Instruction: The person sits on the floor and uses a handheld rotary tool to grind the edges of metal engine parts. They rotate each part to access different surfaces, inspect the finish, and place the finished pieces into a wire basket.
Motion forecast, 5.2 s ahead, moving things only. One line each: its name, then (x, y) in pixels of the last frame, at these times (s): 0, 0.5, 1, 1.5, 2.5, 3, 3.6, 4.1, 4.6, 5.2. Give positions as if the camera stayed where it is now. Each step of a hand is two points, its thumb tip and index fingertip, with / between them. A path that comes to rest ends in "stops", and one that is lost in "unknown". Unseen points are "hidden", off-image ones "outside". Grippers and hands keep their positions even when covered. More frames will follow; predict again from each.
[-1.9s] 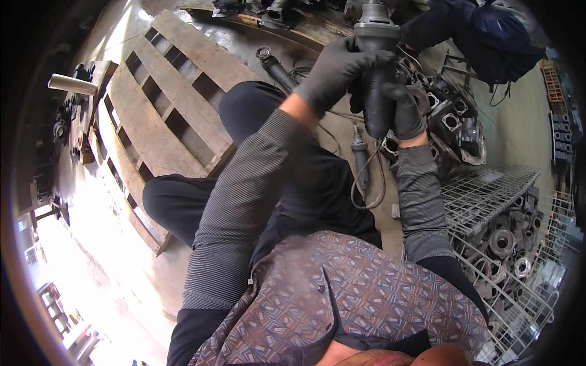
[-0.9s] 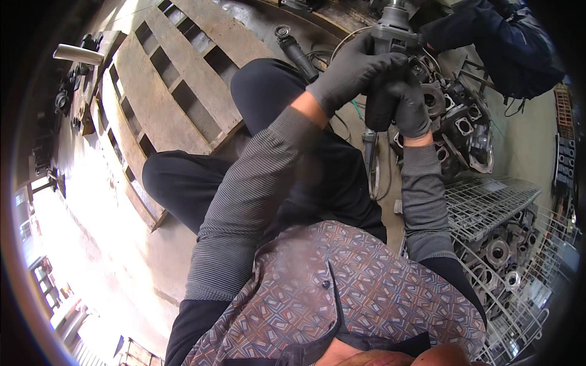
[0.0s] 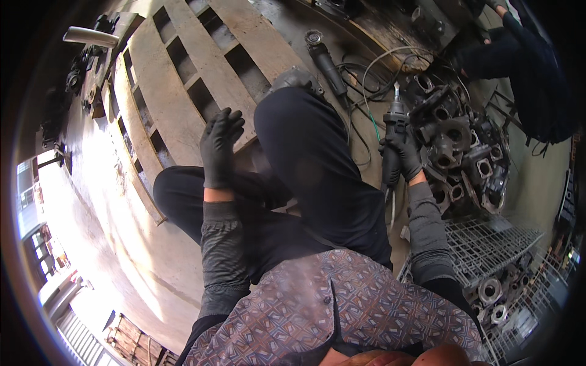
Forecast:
large straight die grinder: (394, 139) (371, 103) (372, 108) (375, 137) (375, 145) (370, 144) (369, 131) (370, 128) hidden hidden
dark cast metal housing: (295, 84) (295, 84) (295, 84) (295, 84) (296, 89) (297, 90) (297, 90) (296, 88) (273, 89) (269, 76)
left hand: (219, 116)/(228, 110) (242, 120)/(248, 118) (270, 122)/(271, 118) (277, 116)/(279, 116) (275, 105)/(279, 108) (272, 105)/(275, 106) (273, 104)/(275, 105) (278, 102)/(281, 101) (268, 97)/(274, 96) (269, 88)/(270, 81)
right hand: (390, 139)/(387, 136) (362, 111)/(365, 103) (366, 109)/(369, 102) (368, 140)/(374, 129) (369, 144)/(375, 137) (362, 147)/(369, 139) (361, 135)/(368, 126) (368, 130)/(381, 121) (346, 85)/(347, 78) (299, 77)/(293, 72)

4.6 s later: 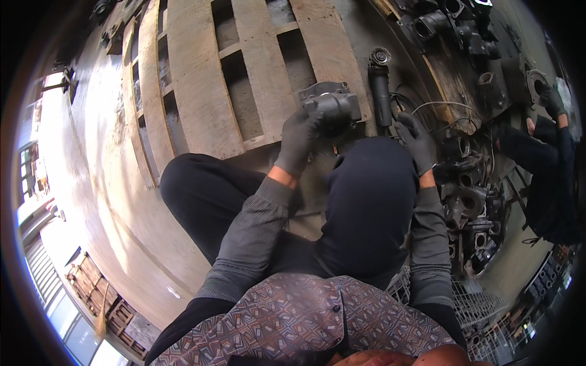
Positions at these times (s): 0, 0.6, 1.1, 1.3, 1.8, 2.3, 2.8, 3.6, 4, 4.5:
dark cast metal housing: (331, 107) (336, 95) (357, 99) (366, 99) (371, 100) (447, 44) outside (492, 22) (492, 22) hidden
cast metal housing with shiny round flange: hidden hidden hidden hidden hidden hidden hidden (452, 252) (453, 251) (456, 237)
left hand: (320, 110)/(323, 108) (328, 107)/(330, 96) (340, 115)/(345, 108) (349, 120)/(350, 108) (355, 120)/(356, 112) (350, 112)/(359, 114) (347, 116)/(353, 119) (298, 109)/(307, 93) (232, 140)/(226, 108) (216, 176)/(210, 143)
right hand: (399, 126)/(401, 116) (362, 105)/(355, 93) (370, 113)/(370, 97) (381, 118)/(382, 102) (384, 122)/(385, 107) (466, 57)/(463, 45) outside (405, 235)/(405, 232) (457, 241)/(463, 244) (451, 239)/(458, 239)

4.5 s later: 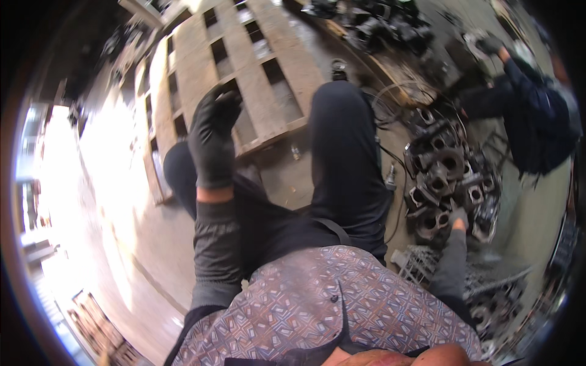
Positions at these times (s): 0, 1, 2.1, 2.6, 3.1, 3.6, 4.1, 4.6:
cast metal housing with shiny round flange: (455, 210) (290, 105) (298, 105) (297, 108) (299, 103) (297, 113) stops
left hand: (225, 111)/(223, 91) (282, 124)/(278, 119) (282, 109)/(284, 110) (280, 99)/(280, 97) (286, 91)/(279, 88) (283, 117)/(278, 114) stops
right hand: (450, 212)/(458, 211) (300, 90)/(296, 91) (314, 101)/(315, 102) (306, 120)/(305, 122) (311, 99)/(320, 96) (313, 108)/(316, 108) (325, 105)/(328, 107) (310, 102)/(315, 107)

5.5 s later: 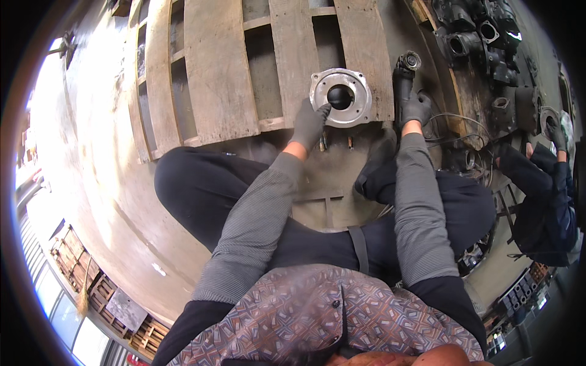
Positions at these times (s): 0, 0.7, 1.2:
black angle grinder: (404, 89) (421, 98) (425, 154)
left hand: (328, 104)/(316, 101) (366, 112)/(342, 87) (387, 179)/(410, 179)
right hand: (410, 90)/(416, 95) (409, 104)/(413, 105) (462, 150)/(431, 109)

